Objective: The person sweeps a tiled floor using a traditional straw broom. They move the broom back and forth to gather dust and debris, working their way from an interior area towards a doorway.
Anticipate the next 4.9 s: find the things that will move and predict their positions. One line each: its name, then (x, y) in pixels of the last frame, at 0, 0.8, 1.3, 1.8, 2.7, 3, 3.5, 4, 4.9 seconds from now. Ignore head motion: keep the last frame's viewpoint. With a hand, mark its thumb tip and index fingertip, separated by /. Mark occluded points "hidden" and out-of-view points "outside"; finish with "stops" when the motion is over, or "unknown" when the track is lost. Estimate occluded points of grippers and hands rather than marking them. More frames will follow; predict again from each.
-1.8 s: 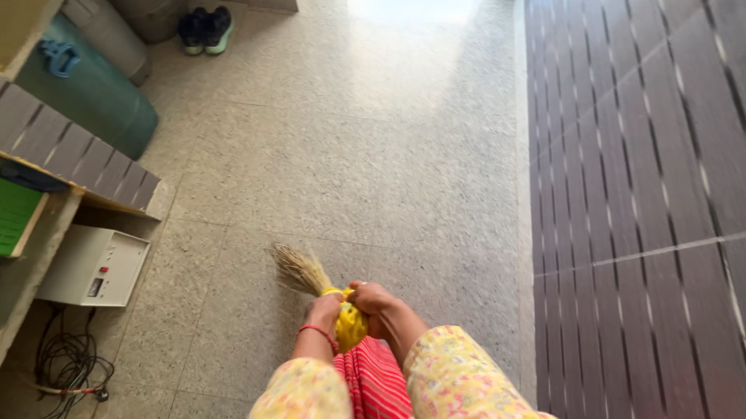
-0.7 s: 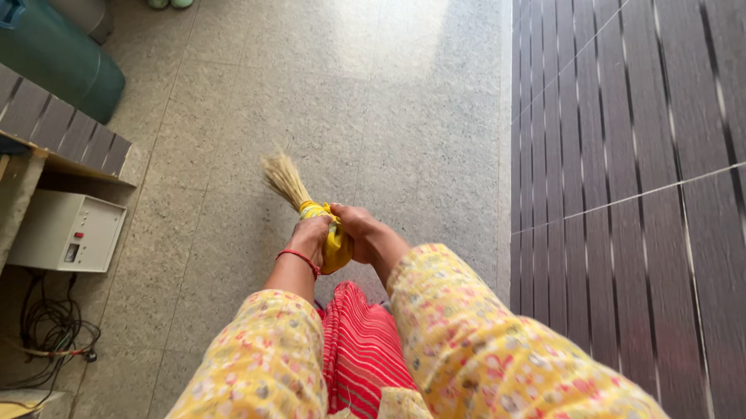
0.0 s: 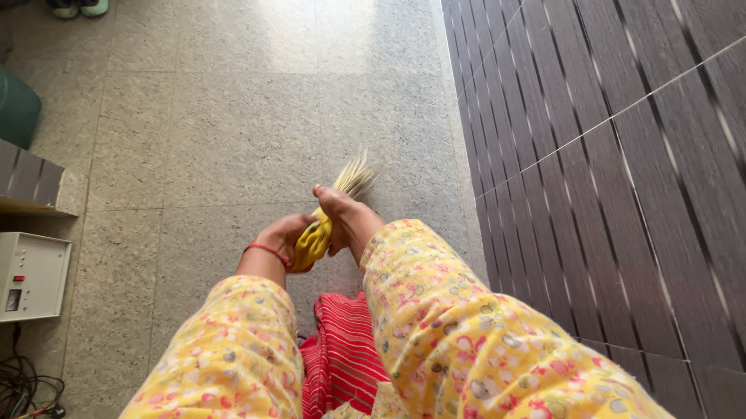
straw broom with yellow wrapped handle: (331, 205) (286, 263) (357, 248) (259, 284) (341, 288) (280, 298) (329, 311) (289, 311) (393, 299)
left hand: (320, 220)/(327, 234) (306, 267)/(314, 271) (350, 260)/(358, 268) (292, 298)/(280, 306) (316, 309)/(329, 317) (287, 313)/(290, 314) (322, 326)/(326, 332) (292, 333)/(280, 332) (377, 314)/(383, 326)
right hand: (314, 187)/(324, 219) (305, 235)/(306, 257) (355, 239)/(334, 261) (297, 280)/(290, 291) (342, 285)/(329, 304) (294, 303)/(283, 319) (325, 309)/(298, 330) (317, 302)/(313, 313) (387, 281)/(379, 297)

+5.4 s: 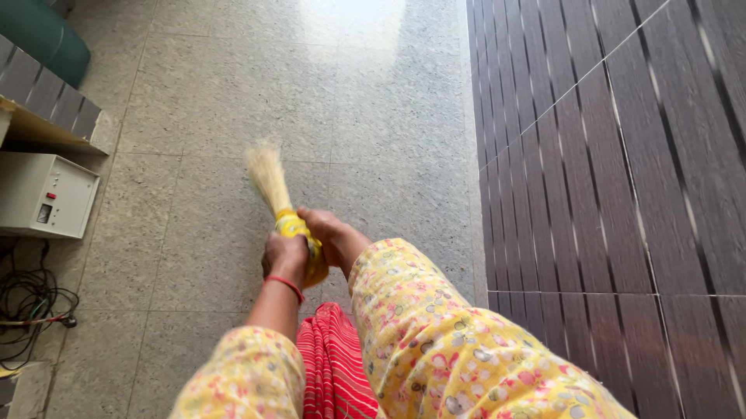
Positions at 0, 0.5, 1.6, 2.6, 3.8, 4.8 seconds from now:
straw broom with yellow wrapped handle: (284, 213) (368, 216) (265, 252) (216, 255) (207, 281) (247, 323)
left hand: (302, 234)/(286, 237) (356, 233)/(364, 238) (264, 271)/(259, 275) (230, 271)/(224, 276) (229, 297)/(219, 301) (270, 349)/(258, 347)
right hand: (297, 210)/(283, 228) (358, 225)/(350, 236) (281, 267)/(273, 260) (240, 244)/(220, 266) (240, 273)/(235, 288) (278, 316)/(262, 333)

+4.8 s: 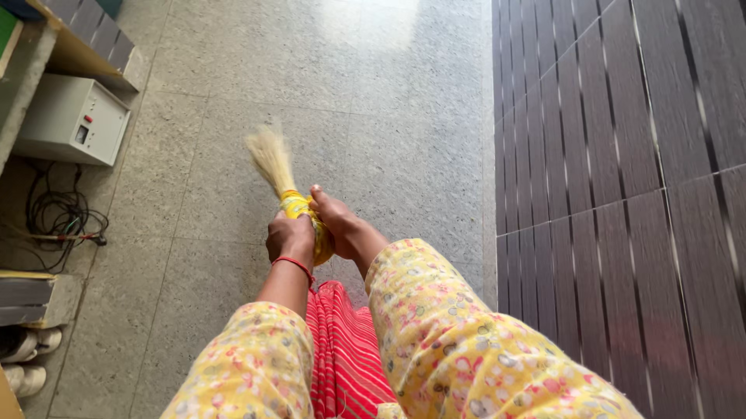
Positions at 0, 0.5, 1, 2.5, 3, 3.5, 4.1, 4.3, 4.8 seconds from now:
straw broom with yellow wrapped handle: (288, 193) (381, 226) (313, 284) (240, 266) (351, 243) (341, 212) (347, 172) (375, 148) (304, 132)
left hand: (308, 215)/(296, 217) (372, 241)/(375, 239) (297, 294)/(299, 292) (249, 294)/(249, 301) (337, 256)/(340, 264) (330, 217)/(327, 236) (364, 173)/(373, 184) (383, 158)/(390, 168) (316, 136)/(318, 145)
right hand: (316, 190)/(299, 210) (376, 214)/(359, 228) (295, 292)/(278, 301) (255, 285)/(242, 291) (333, 256)/(320, 259) (327, 221)/(312, 224) (358, 176)/(344, 190) (374, 151)/(354, 164) (318, 124)/(298, 141)

